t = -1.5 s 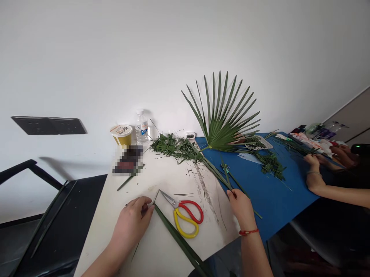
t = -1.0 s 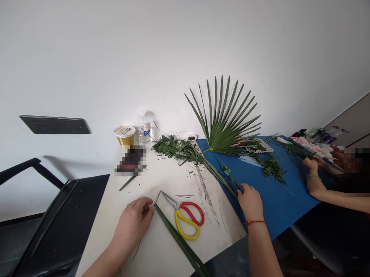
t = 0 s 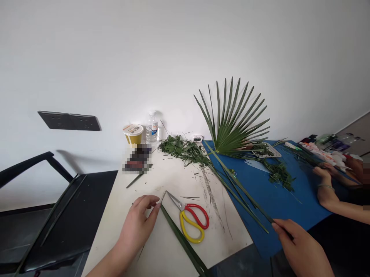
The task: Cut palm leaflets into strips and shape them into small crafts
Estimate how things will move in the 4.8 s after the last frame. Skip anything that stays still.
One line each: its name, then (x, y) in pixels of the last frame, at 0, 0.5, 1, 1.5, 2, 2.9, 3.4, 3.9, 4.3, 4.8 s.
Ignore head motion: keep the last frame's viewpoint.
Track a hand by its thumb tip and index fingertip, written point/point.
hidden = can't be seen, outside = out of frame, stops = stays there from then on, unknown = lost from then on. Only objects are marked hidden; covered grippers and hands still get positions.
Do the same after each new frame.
red and yellow scissors: (187, 215) (187, 215) (187, 215) (187, 215) (187, 215) (187, 215) (187, 215) (184, 218) (196, 220) (212, 237)
long green palm leaflet: (238, 183) (159, 176) (158, 180) (167, 188) (171, 194) (160, 190) (153, 190) (147, 176) (146, 173) (139, 167)
left hand: (158, 204)/(159, 203) (184, 208)/(181, 211) (173, 198)/(174, 207) (172, 200)/(170, 197) (173, 201)/(170, 196) (167, 196)/(159, 203) (156, 187)/(157, 183) (155, 180)/(143, 159) (154, 177)/(139, 155) (149, 173)/(130, 148)
right hand: (270, 223)/(267, 222) (184, 217)/(183, 225) (177, 213)/(179, 222) (176, 213)/(178, 222) (176, 214)/(177, 225) (174, 218)/(176, 229) (184, 212)/(180, 211) (194, 225)/(186, 214) (198, 226)/(196, 217) (207, 248)/(205, 237)

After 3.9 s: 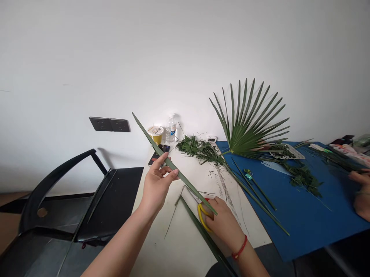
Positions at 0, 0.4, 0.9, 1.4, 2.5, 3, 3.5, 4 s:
red and yellow scissors: (202, 209) (214, 211) (228, 222) (225, 225) (226, 228) stops
long green palm leaflet: (173, 167) (172, 164) (166, 159) (164, 157) (163, 159) (160, 157) (157, 155) (163, 159)
left hand: (179, 170)/(168, 153) (178, 167)/(165, 150) (174, 164)/(158, 144) (173, 165)/(158, 143) (171, 168)/(156, 145) (171, 168)/(155, 145) (170, 169)/(153, 146) (175, 173)/(159, 149)
right hand: (211, 216)/(203, 206) (215, 217)/(213, 209) (225, 231)/(223, 224) (220, 238)/(219, 222) (224, 248)/(221, 223) (222, 247)/(222, 227) (223, 246)/(230, 238) (222, 245)/(226, 237)

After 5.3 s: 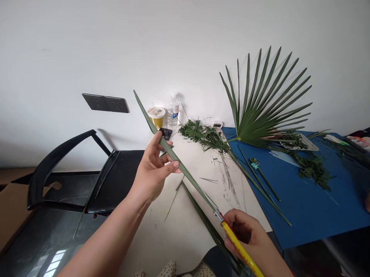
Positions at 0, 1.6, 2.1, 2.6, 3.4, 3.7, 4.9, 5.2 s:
red and yellow scissors: (226, 227) (210, 229) (204, 230) (209, 226) (211, 230) (212, 229) (214, 232) (211, 229)
long green palm leaflet: (170, 152) (169, 153) (173, 158) (162, 151) (159, 145) (161, 146) (177, 160) (178, 160)
left hand: (178, 163)/(162, 133) (176, 159)/(159, 132) (177, 161)/(164, 136) (172, 161)/(150, 130) (177, 170)/(154, 130) (177, 170)/(157, 131) (187, 178)/(173, 141) (188, 180)/(175, 142)
right hand: (219, 240)/(227, 233) (207, 241)/(206, 237) (198, 241)/(200, 233) (205, 234)/(205, 233) (200, 244)/(215, 239) (201, 243)/(213, 237) (203, 240)/(215, 238) (200, 242)/(215, 238)

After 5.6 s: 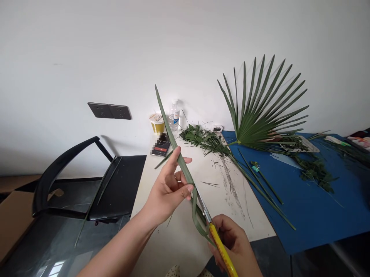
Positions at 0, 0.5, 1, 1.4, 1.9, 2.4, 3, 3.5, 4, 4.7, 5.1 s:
red and yellow scissors: (213, 229) (211, 228) (214, 228) (213, 223) (214, 222) (213, 223) (212, 224) (212, 224) (206, 222) (205, 210) (207, 213)
long green palm leaflet: (182, 163) (180, 160) (182, 164) (186, 170) (189, 175) (190, 181) (188, 181) (190, 185) (177, 191) (187, 183) (188, 180)
left hand: (193, 185)/(179, 149) (194, 185)/(176, 148) (191, 174)/(185, 175) (195, 177)/(186, 166) (196, 178)/(187, 178) (194, 175)/(189, 186) (186, 170)/(181, 183) (186, 170)/(181, 182) (170, 156)/(165, 162) (185, 164)/(179, 177) (187, 167)/(182, 180)
right hand: (202, 240)/(213, 238) (198, 237)/(212, 237) (204, 231)/(212, 235) (204, 228)/(214, 233) (206, 226)/(215, 232) (205, 228)/(217, 233) (204, 230)/(211, 233) (203, 232)/(211, 233) (198, 232)/(203, 223) (195, 212)/(205, 211) (195, 210)/(206, 213)

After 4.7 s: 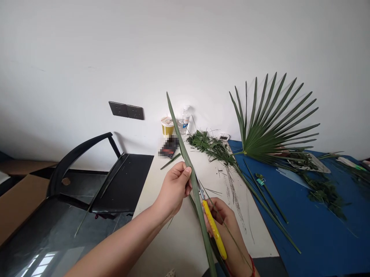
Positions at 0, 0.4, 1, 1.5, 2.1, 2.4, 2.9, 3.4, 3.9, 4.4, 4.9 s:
red and yellow scissors: (209, 215) (211, 217) (215, 229) (216, 222) (217, 223) (216, 223) (214, 220) (214, 219) (214, 219) (212, 215) (212, 209)
long green palm leaflet: (194, 185) (196, 182) (194, 180) (197, 183) (199, 189) (199, 189) (198, 189) (199, 191) (198, 192) (199, 193) (201, 197)
right hand: (199, 215)/(208, 215) (200, 213)/(210, 218) (201, 225)/(211, 225) (203, 215)/(213, 221) (205, 220)/(215, 222) (203, 221)/(213, 222) (200, 218)/(211, 220) (202, 215)/(213, 221) (200, 218)/(213, 219) (199, 212)/(211, 214) (202, 205)/(211, 209)

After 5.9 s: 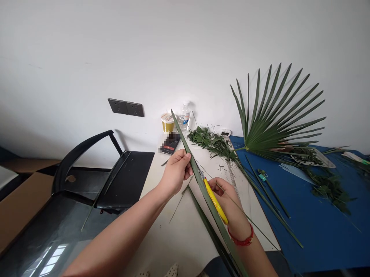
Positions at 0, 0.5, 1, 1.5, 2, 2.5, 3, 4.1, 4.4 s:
red and yellow scissors: (210, 192) (208, 188) (205, 180) (206, 180) (209, 183) (208, 183) (207, 182) (205, 176) (203, 173)
long green palm leaflet: (204, 192) (205, 194) (206, 196) (206, 197) (207, 196) (209, 197) (206, 202) (203, 203) (201, 202)
left hand: (194, 153)/(187, 163) (194, 157)/(189, 166) (197, 159)/(191, 167) (192, 151)/(188, 160) (195, 148)/(190, 154) (197, 149)/(191, 156) (194, 144)/(189, 152) (199, 151)/(193, 158) (199, 152)/(192, 159)
right hand: (203, 187)/(211, 192) (200, 186)/(208, 188) (200, 175)/(207, 181) (200, 174)/(207, 181) (202, 180)/(212, 183) (203, 179)/(213, 183) (201, 179)/(208, 183) (200, 170)/(206, 176) (198, 167)/(205, 173)

